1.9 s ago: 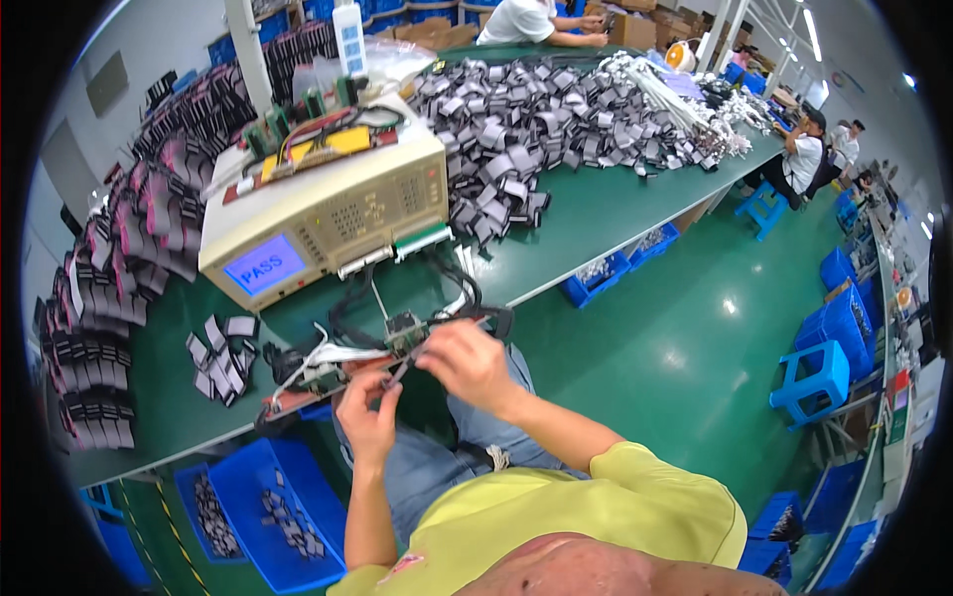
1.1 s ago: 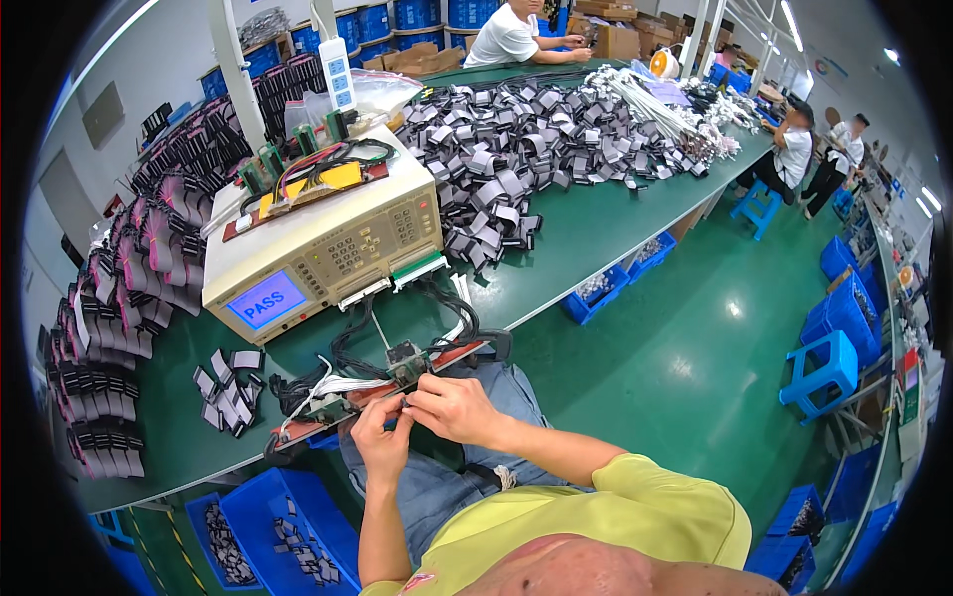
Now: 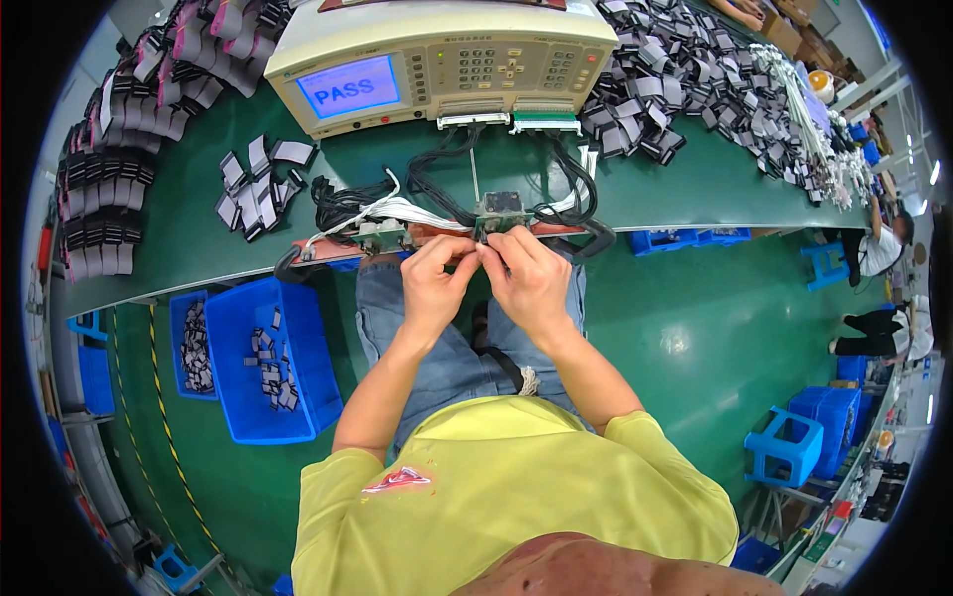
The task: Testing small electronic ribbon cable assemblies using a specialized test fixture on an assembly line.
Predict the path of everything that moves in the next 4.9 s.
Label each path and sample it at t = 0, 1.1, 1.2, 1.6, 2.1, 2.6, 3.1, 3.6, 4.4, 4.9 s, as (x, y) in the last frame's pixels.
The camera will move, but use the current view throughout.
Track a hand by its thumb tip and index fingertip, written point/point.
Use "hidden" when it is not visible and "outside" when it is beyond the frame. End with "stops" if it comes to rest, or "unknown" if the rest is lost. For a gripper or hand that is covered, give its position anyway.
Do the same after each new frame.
grey ribbon cable with black connectors: (481, 243) (488, 242) (492, 239) (502, 241) (497, 243) (496, 245) (480, 231) hidden hidden hidden
grey ribbon cable with black connectors: hidden hidden hidden hidden (244, 164) (263, 171) (247, 175) (261, 176) (468, 340) (483, 350)
left hand: (476, 253)/(471, 246) (265, 184)/(251, 182) (269, 182)/(252, 178) (276, 187)/(263, 179) (245, 177)/(250, 166) (265, 184)/(260, 175) (256, 186)/(252, 173) (258, 187)/(253, 176) (446, 328)/(466, 317) (461, 361)/(454, 345)
right hand: (485, 247)/(492, 241) (486, 253)/(503, 244) (488, 252)/(504, 243) (496, 255)/(514, 243) (491, 256)/(513, 243) (491, 260)/(514, 258) (480, 258)/(499, 254) (627, 166)/(649, 178) (487, 349)/(485, 332) (512, 348)/(509, 328)

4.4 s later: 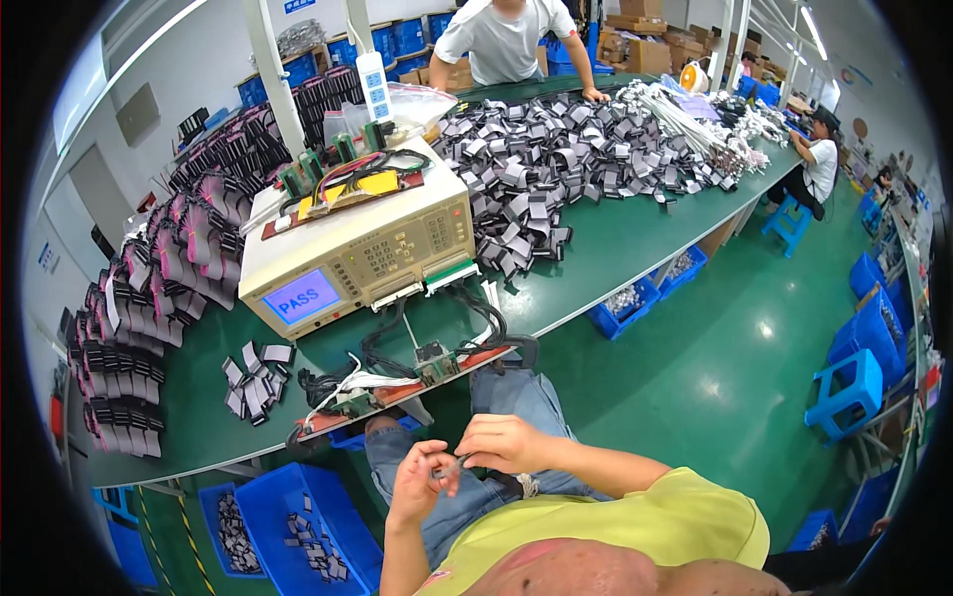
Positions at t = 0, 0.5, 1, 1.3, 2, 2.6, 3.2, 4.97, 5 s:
grey ribbon cable with black connectors: (451, 466) (468, 471) (471, 406) (470, 434) (454, 426) (437, 394) (436, 391) stops
left hand: (430, 462)/(447, 451) (454, 485)/(443, 475) (447, 422)/(432, 409) (477, 451)/(475, 440) (435, 445)/(425, 434) (419, 406)/(402, 394) (418, 404)/(402, 391) (436, 392)/(424, 383) (437, 393)/(424, 382)
right hand: (468, 468)/(459, 455) (490, 462)/(482, 447) (492, 405)/(492, 383) (468, 445)/(455, 419) (477, 422)/(474, 405) (466, 379)/(470, 371) (466, 378)/(471, 372) (433, 385)/(443, 383) (434, 385)/(443, 383)

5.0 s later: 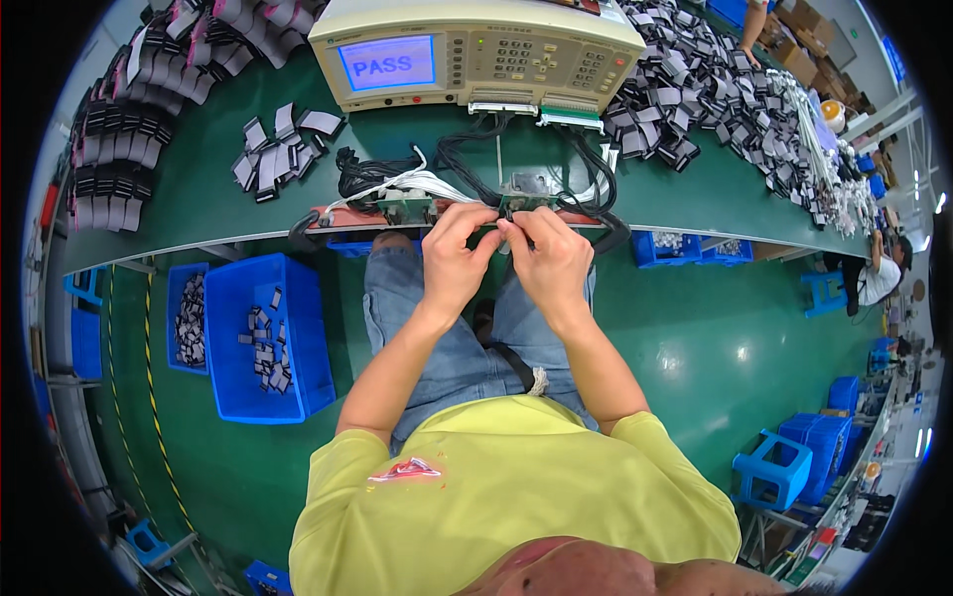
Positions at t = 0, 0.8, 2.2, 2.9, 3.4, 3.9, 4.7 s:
grey ribbon cable with black connectors: (503, 221) (500, 219) (525, 219) (512, 229) (499, 215) (612, 164) hidden
grey ribbon cable with black connectors: hidden hidden (290, 104) (284, 118) (285, 117) (264, 133) (477, 304)
left hand: (499, 230)/(492, 213) (496, 229)/(491, 218) (295, 121)/(293, 133) (296, 132)/(290, 146) (298, 126)/(293, 140) (287, 127)/(283, 140) (450, 306)/(446, 281)
right hand: (505, 221)/(516, 223) (504, 220)/(517, 226) (554, 267)/(560, 268) (519, 250)/(533, 237) (494, 237)/(516, 230) (615, 169)/(633, 183) (505, 309)/(495, 296)

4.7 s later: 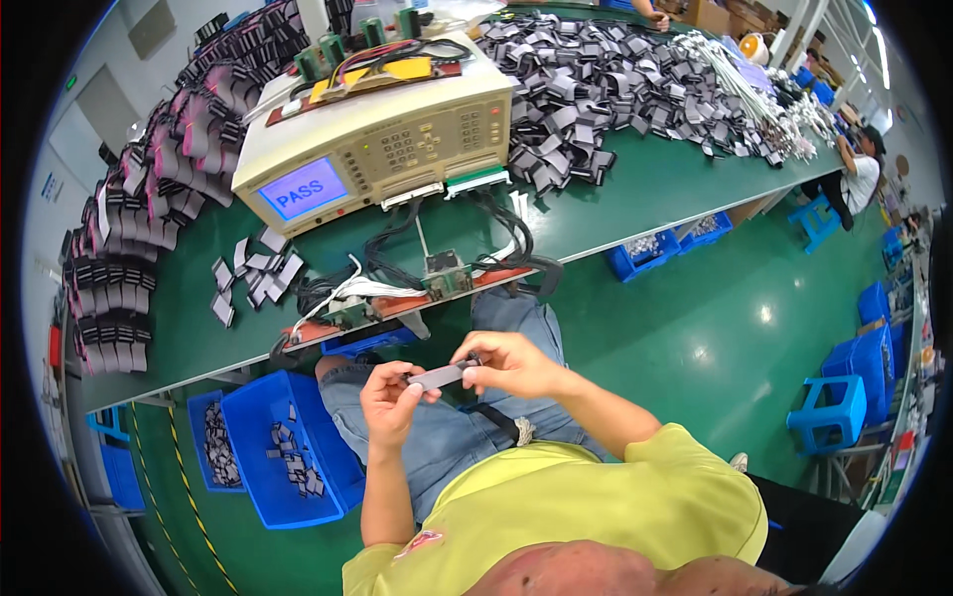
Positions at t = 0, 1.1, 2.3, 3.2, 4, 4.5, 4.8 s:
grey ribbon cable with black connectors: (439, 377) (441, 306) (440, 325) (434, 295) (444, 291) (450, 301) (455, 298)
left hand: (418, 385)/(408, 364) (425, 323)/(413, 308) (436, 332)/(425, 313) (439, 303)/(426, 292) (440, 305)/(426, 293) (237, 298)/(213, 307) (230, 306)/(208, 303)
right hand: (463, 375)/(452, 366) (467, 295)/(475, 276) (437, 328)/(445, 310) (434, 296)/(448, 295) (445, 297)/(461, 284) (472, 301)/(478, 290) (466, 295)/(471, 283)

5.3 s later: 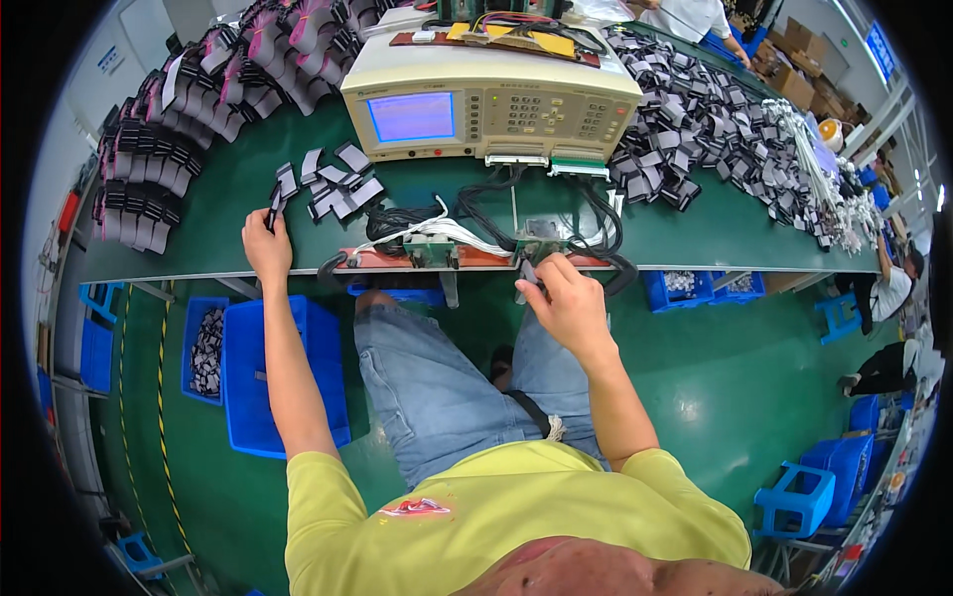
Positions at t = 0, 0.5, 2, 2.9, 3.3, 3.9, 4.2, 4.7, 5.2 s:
grey ribbon cable with black connectors: (529, 271) (526, 272) (655, 186) (702, 216) stops
grey ribbon cable with black connectors: (274, 209) (273, 211) (271, 212) (433, 264) (526, 291) (542, 298) (530, 273) (526, 264) (524, 262)
left hand: (277, 214)/(270, 215) (278, 212)/(268, 217) (270, 218)/(263, 218) (412, 269)/(401, 257) (502, 287)/(504, 281) (516, 301)/(511, 293) (501, 281)/(495, 266) (496, 273)/(485, 252) (495, 277)/(484, 255)
right hand: (521, 283)/(540, 280) (517, 290)/(541, 288) (658, 189)/(674, 193) (564, 306)/(580, 274) (550, 307)/(549, 283) (548, 305)/(552, 288) (550, 281)/(560, 264) (549, 269)/(563, 261) (548, 269)/(562, 264)

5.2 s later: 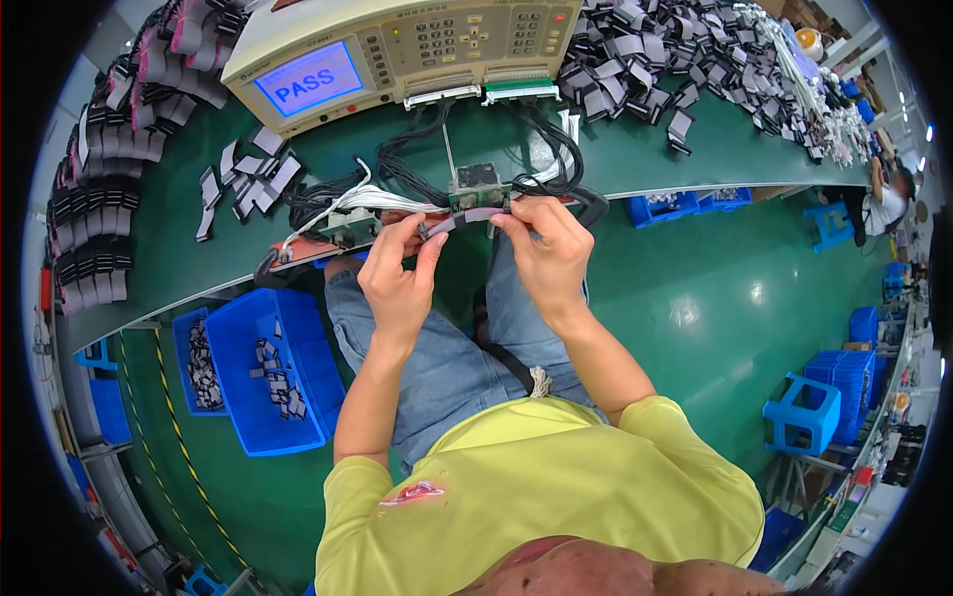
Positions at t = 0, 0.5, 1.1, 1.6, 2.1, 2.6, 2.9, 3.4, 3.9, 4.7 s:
grey ribbon cable with black connectors: (466, 218) (464, 223) (443, 226) (441, 219) (464, 222) (462, 212) (475, 214) (482, 223) stops
grey ribbon cable with black connectors: hidden hidden hidden hidden (243, 204) (243, 204) (243, 204) (232, 208) stops
left hand: (440, 237)/(422, 215) (442, 241)/(423, 219) (420, 237)/(413, 220) (434, 232)/(432, 223) (462, 234)/(453, 218) (461, 227)/(452, 215) (467, 221)/(458, 218) (281, 200)/(263, 185) (229, 195)/(225, 200) (236, 195)/(227, 192)
right hand: (500, 216)/(515, 209) (502, 220)/(517, 211) (472, 221)/(496, 206) (446, 236)/(463, 234) (467, 225)/(478, 223) (464, 218)/(477, 220) (475, 208)/(494, 212) (490, 237)/(499, 212) (479, 237)/(486, 215) (484, 239)/(490, 222)

